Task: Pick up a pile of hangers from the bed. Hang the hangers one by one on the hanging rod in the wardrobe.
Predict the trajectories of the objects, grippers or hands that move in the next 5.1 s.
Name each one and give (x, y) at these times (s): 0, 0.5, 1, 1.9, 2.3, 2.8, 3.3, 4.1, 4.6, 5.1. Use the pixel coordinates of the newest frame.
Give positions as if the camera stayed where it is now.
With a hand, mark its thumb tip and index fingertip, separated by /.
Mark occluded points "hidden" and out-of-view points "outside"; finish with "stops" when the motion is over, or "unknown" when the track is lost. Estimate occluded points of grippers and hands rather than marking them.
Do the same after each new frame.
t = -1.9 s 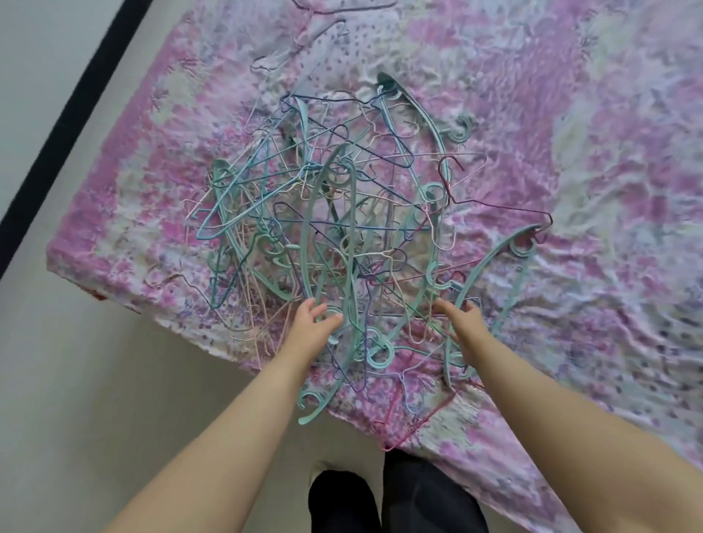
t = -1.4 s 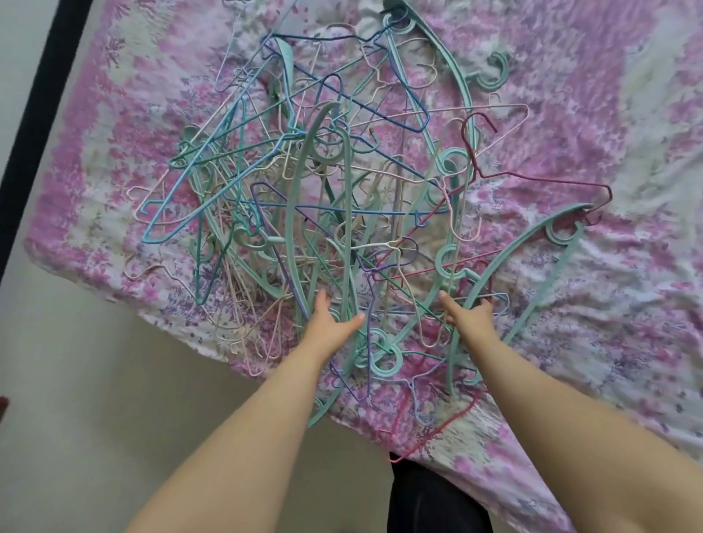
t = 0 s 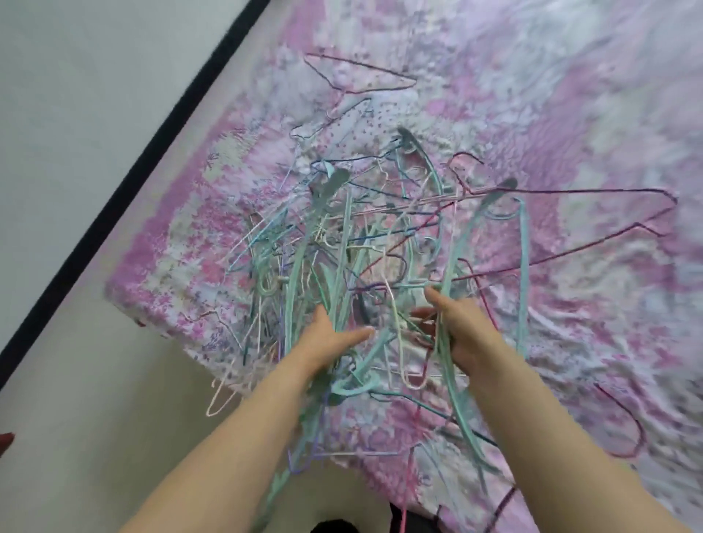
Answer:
bunch of tangled hangers: (373, 308) (348, 281) (301, 274) (266, 255) (218, 295) (102, 390) outside outside hidden hidden
teal plastic hanger: (478, 308) (449, 250) (424, 313) (434, 195) (321, 237) (151, 319) outside hidden hidden hidden
left hand: (367, 328)/(321, 309) (299, 285)/(284, 288) (240, 258)/(225, 264) (59, 238)/(41, 270) outside outside outside unknown
right hand: (419, 291)/(418, 299) (371, 259)/(398, 257) (350, 252)/(358, 264) (351, 76)/(352, 108) (180, 177)/(179, 156) outside outside unknown

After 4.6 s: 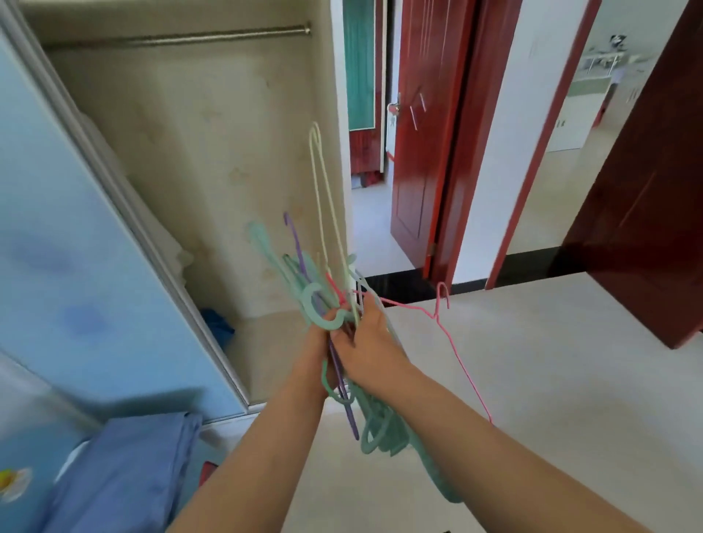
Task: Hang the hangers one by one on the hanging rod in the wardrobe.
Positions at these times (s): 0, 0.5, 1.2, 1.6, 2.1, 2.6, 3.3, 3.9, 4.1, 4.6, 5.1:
bunch of tangled hangers: (351, 352) (239, 323) (208, 308) (220, 275) (228, 243) (210, 233) (192, 232) (203, 234) (207, 236) (182, 237) (183, 237)
pink wire hanger: (439, 330) (265, 308) hidden hidden (254, 236) (218, 198) (208, 205) (215, 227) (230, 183) (230, 196) (183, 211)
red-pink wire hanger: hidden hidden (227, 354) (237, 288) (245, 257) (231, 241) (206, 212) (222, 231) (232, 230) (232, 235) (231, 250)
teal plastic hanger: (390, 396) (272, 373) (240, 332) (248, 301) (238, 278) (235, 256) (213, 248) (211, 256) (217, 258) (197, 253) (202, 255)
pale green wire hanger: (330, 220) (232, 209) (208, 200) (231, 185) (266, 155) (258, 162) (225, 159) (259, 182) (270, 191) (237, 180) (225, 178)
left hand: (340, 313)/(361, 304) (238, 297)/(248, 301) (223, 274)/(234, 272) (231, 247)/(232, 246) (244, 232)/(253, 225) (225, 223)/(233, 222) (213, 211)/(217, 212) (227, 227)/(225, 228) (226, 231)/(231, 233) (201, 226)/(206, 224) (205, 219)/(191, 221)
right hand: (332, 324)/(350, 286) (210, 297)/(260, 264) (182, 264)/(204, 269) (245, 199)/(240, 224) (241, 202)/(245, 221) (214, 204)/(236, 214) (225, 195)/(244, 194) (248, 187)/(260, 189) (255, 172)/(267, 174) (290, 165)/(283, 167) (236, 178)/(239, 198)

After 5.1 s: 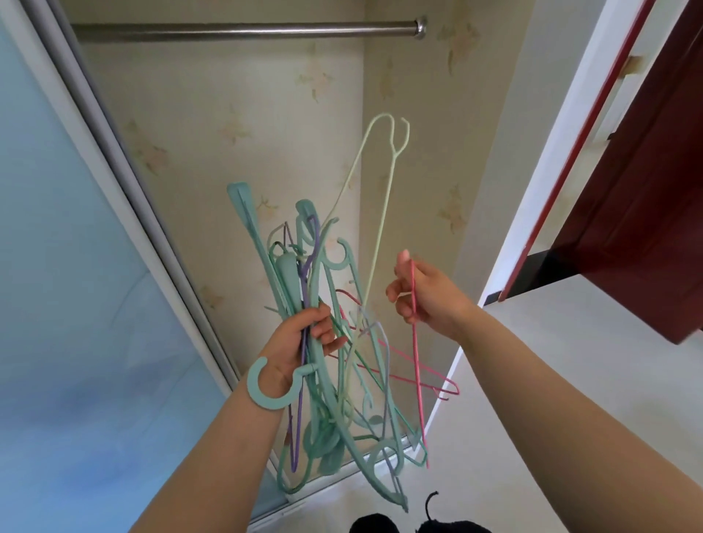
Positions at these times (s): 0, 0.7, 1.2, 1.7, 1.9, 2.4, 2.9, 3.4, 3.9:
bunch of tangled hangers: (308, 346) (291, 309) (288, 288) (279, 260) (274, 265) (292, 287) (280, 303) (275, 327) (294, 327)
pink wire hanger: (417, 352) (421, 328) (430, 165) (412, 110) (421, 116) (421, 124) stops
red-pink wire hanger: (395, 363) (342, 334) (393, 358) (363, 285) (393, 301) (530, 353) (427, 339) (461, 338) (427, 355)
teal plastic hanger: (346, 374) (328, 333) (327, 321) (317, 291) (308, 296) (327, 318) (311, 334) (296, 359) (324, 358)
pale green wire hanger: (362, 247) (349, 235) (339, 188) (308, 136) (305, 148) (340, 146) (327, 171) (346, 256) (366, 242)
left hand: (330, 310)/(321, 320) (313, 282)/(297, 293) (304, 250)/(289, 264) (284, 213)/(274, 229) (283, 221)/(272, 238) (316, 244)/(288, 257) (301, 260)/(280, 273) (301, 301)/(311, 300) (322, 297)/(330, 294)
right hand: (395, 251)/(392, 277) (447, 308)/(449, 310) (467, 190)/(460, 201) (439, 122)/(432, 131) (437, 152)/(430, 155) (342, 310)/(339, 292) (339, 278)/(353, 294) (403, 220)/(393, 234) (451, 214)/(444, 222)

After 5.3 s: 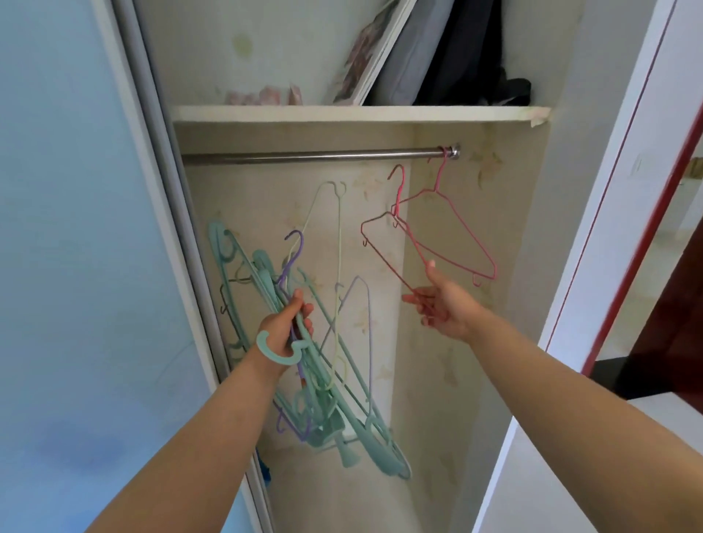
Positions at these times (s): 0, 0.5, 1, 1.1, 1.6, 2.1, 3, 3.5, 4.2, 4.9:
bunch of tangled hangers: (302, 346) (297, 335) (303, 345) (303, 351) (315, 365) (323, 367) (315, 378) (315, 368) (309, 365) (304, 377)
red-pink wire hanger: (404, 255) (404, 225) (409, 230) (410, 241) stops
teal plastic hanger: (341, 379) (341, 365) (347, 360) (347, 365) (365, 382) (379, 385) (354, 377) (359, 359) (374, 365) (382, 341)
pale green wire hanger: (324, 275) (316, 258) (328, 272) (332, 278) (351, 276) (378, 268) (340, 267) (325, 281) (316, 274) (335, 284)
left hand: (299, 295)/(304, 299) (291, 285)/(301, 289) (306, 299)/(313, 299) (312, 305)/(317, 305) (325, 324)/(331, 320) (341, 337)/(353, 331) (320, 323)/(330, 322) (314, 315)/(328, 318) (309, 316)/(311, 316) (321, 325)/(319, 342)
right hand: (425, 262)/(411, 294) (417, 227)/(415, 255) (424, 277)/(414, 283) (377, 287)/(372, 294) (402, 293)/(383, 307) (397, 307)/(383, 312) (358, 421)/(389, 362) (407, 441)/(413, 378) (413, 399)/(419, 384) (431, 382)/(430, 363)

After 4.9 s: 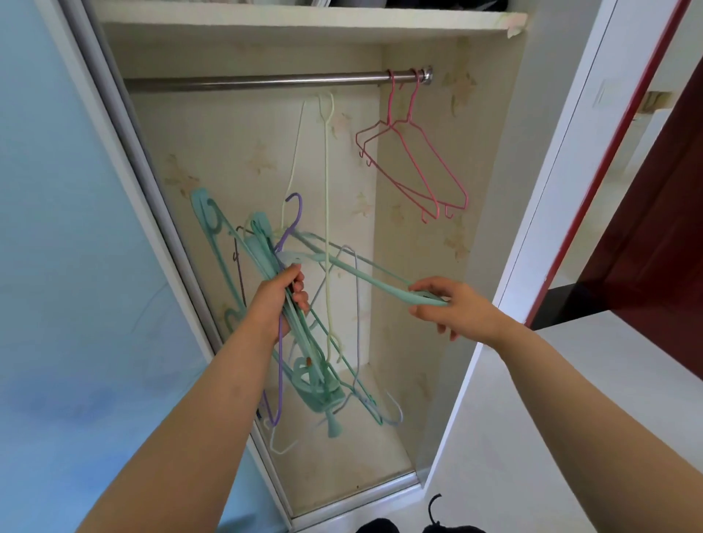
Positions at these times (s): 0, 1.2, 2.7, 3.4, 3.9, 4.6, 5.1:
bunch of tangled hangers: (288, 313) (282, 330) (288, 320) (280, 320) (277, 325) (275, 328) (281, 312)
teal plastic hanger: (362, 273) (382, 239) (391, 331) (387, 303) (386, 299) (395, 275) (356, 166)
pale green wire hanger: (311, 220) (319, 239) (360, 256) (305, 234) (306, 238) (296, 238) (293, 217)
left hand: (300, 263)/(299, 279) (301, 276)/(300, 294) (316, 319)/(325, 294) (297, 275)/(290, 297) (297, 279)/(287, 298) (291, 280)/(284, 298) (293, 259)/(289, 277)
right hand: (410, 305)/(408, 289) (394, 285)/(408, 277) (442, 319)/(445, 333) (421, 303)/(425, 310) (432, 308)/(429, 309) (442, 290)/(437, 296) (393, 176)/(390, 196)

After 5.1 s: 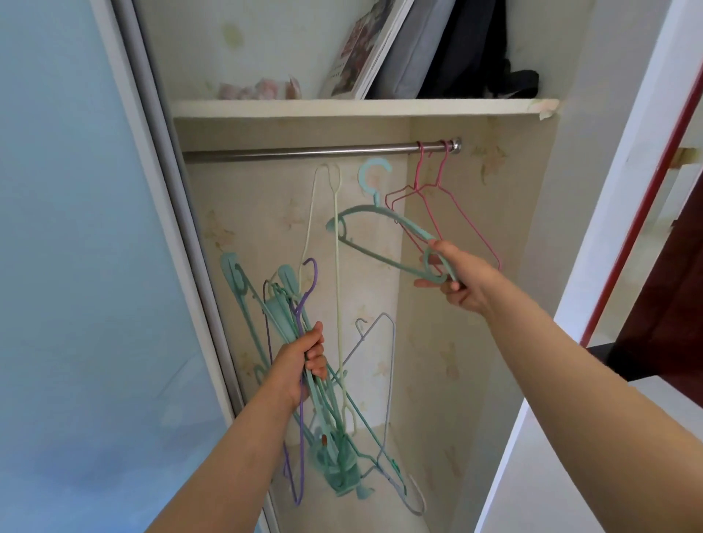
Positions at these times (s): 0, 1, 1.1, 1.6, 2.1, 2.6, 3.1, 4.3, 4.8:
bunch of tangled hangers: (308, 379) (306, 345) (312, 343) (331, 346) (335, 358) (348, 399) (327, 407) (325, 374) (307, 343)
teal plastic hanger: (390, 236) (396, 210) (417, 212) stops
pale green wire hanger: (324, 280) (314, 252) (320, 250) (333, 249) (356, 264) (380, 285) (403, 308) (391, 232) (404, 219)
left hand: (322, 322)/(318, 342) (317, 290)/(314, 306) (324, 291)/(321, 304) (334, 285)/(334, 301) (354, 317)/(362, 316) (371, 352)/(379, 346) (351, 355)/(360, 365) (323, 308)/(330, 334) (314, 282)/(308, 312)
right hand: (426, 244)/(422, 262) (429, 210)/(426, 227) (438, 210)/(436, 228) (433, 225)/(433, 236) (362, 345)/(361, 371) (407, 349)/(393, 372) (421, 351)/(429, 330) (408, 255)/(411, 266) (421, 226)/(420, 238)

